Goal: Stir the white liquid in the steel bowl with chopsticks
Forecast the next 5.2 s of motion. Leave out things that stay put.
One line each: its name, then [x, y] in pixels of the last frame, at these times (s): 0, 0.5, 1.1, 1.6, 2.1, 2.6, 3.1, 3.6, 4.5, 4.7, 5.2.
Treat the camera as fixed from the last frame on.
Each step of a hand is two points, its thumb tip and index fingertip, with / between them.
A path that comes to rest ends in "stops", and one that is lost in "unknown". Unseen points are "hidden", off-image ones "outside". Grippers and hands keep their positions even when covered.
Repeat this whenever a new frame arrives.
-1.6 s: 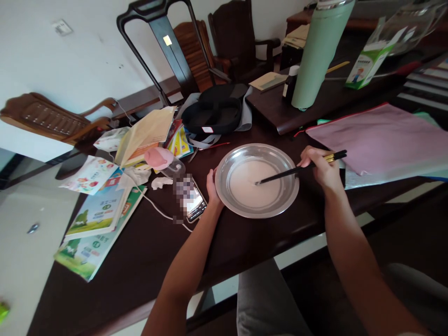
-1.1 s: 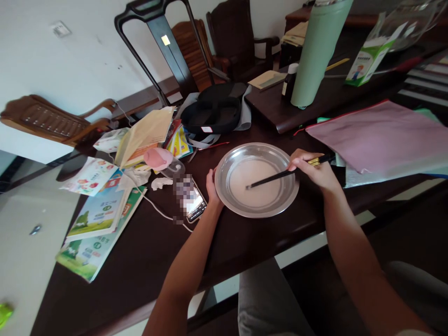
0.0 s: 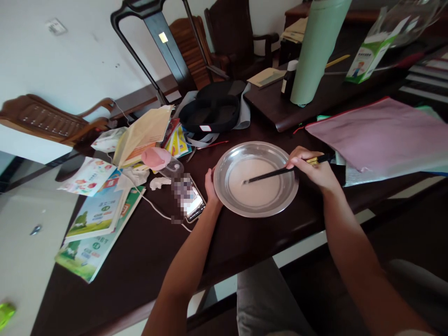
pair of black chopsticks with gold bands: [289, 169] [300, 165] [289, 168] [303, 165] [291, 173] [291, 165] [301, 170] [290, 174] [297, 164] [291, 174] [290, 166]
right hand: [292, 158]/[289, 169] [302, 150]/[299, 165] [294, 156]/[292, 167] [305, 149]/[299, 166] [296, 157]/[294, 171] [298, 153]/[295, 166] [301, 153]/[298, 169] [294, 159]/[293, 172] [302, 152]/[297, 166] [296, 158]/[293, 171] [298, 153]/[294, 166]

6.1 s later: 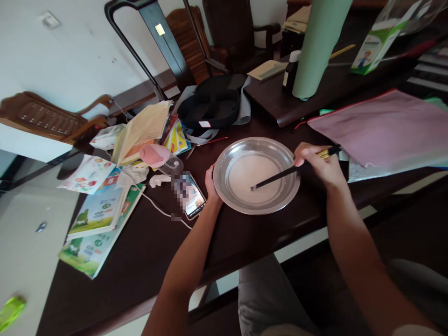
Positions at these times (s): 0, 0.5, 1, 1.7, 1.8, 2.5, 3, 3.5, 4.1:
pair of black chopsticks with gold bands: [296, 168] [291, 161] [305, 160] [301, 159] [301, 162] [304, 164] [292, 167] [300, 158] [291, 167]
left hand: [214, 162]/[218, 167] [216, 162]/[218, 167] [215, 160]/[224, 163] [218, 163]/[221, 153] [219, 163]/[222, 153] [218, 163]/[221, 154] [218, 163]/[220, 152] [219, 164]/[222, 151] [219, 165]/[224, 153]
right hand: [300, 150]/[296, 165] [297, 150]/[292, 161] [307, 143]/[301, 160] [306, 143]/[300, 159] [303, 146]/[298, 161] [306, 145]/[300, 163] [297, 152]/[293, 164] [307, 144]/[299, 159] [296, 152]/[292, 163]

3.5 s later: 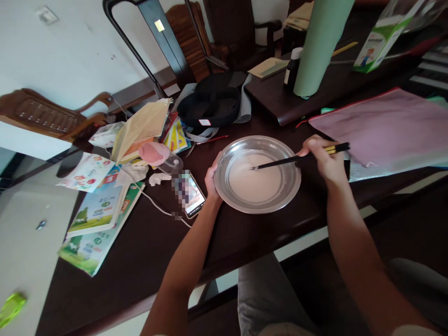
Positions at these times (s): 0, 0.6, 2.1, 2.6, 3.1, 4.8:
pair of black chopsticks with gold bands: [300, 158] [291, 166] [290, 161] [307, 158] [294, 168] [305, 157]
right hand: [308, 143]/[299, 158] [297, 151]/[292, 163] [296, 149]/[292, 161] [313, 140]/[305, 159] [299, 150]/[295, 164] [308, 142]/[301, 159]

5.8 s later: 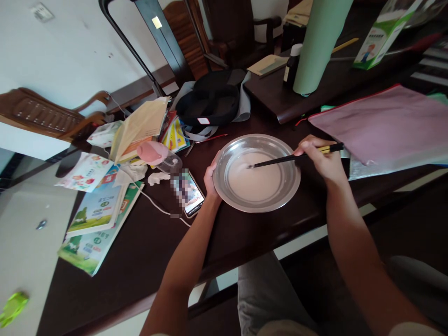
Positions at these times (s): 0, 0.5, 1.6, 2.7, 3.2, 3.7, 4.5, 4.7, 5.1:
pair of black chopsticks with gold bands: [295, 157] [304, 160] [297, 162] [296, 163] [293, 156] [306, 158] [294, 164] [303, 155] [304, 157]

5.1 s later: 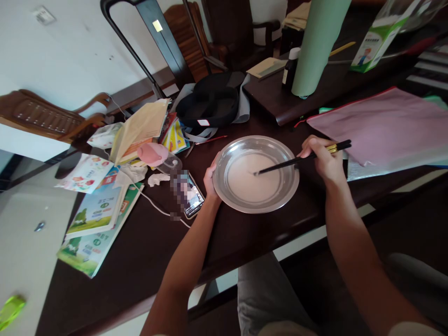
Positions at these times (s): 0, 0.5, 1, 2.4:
pair of black chopsticks with gold bands: [302, 159] [288, 166] [298, 157] [288, 161]
right hand: [304, 143]/[298, 159] [294, 151]/[291, 163] [302, 144]/[297, 159] [294, 150]/[290, 161]

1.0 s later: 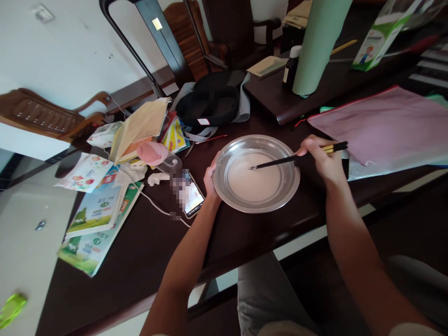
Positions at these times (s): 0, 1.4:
pair of black chopsticks with gold bands: [299, 157] [289, 161]
right hand: [303, 143]/[297, 159] [294, 150]/[291, 161]

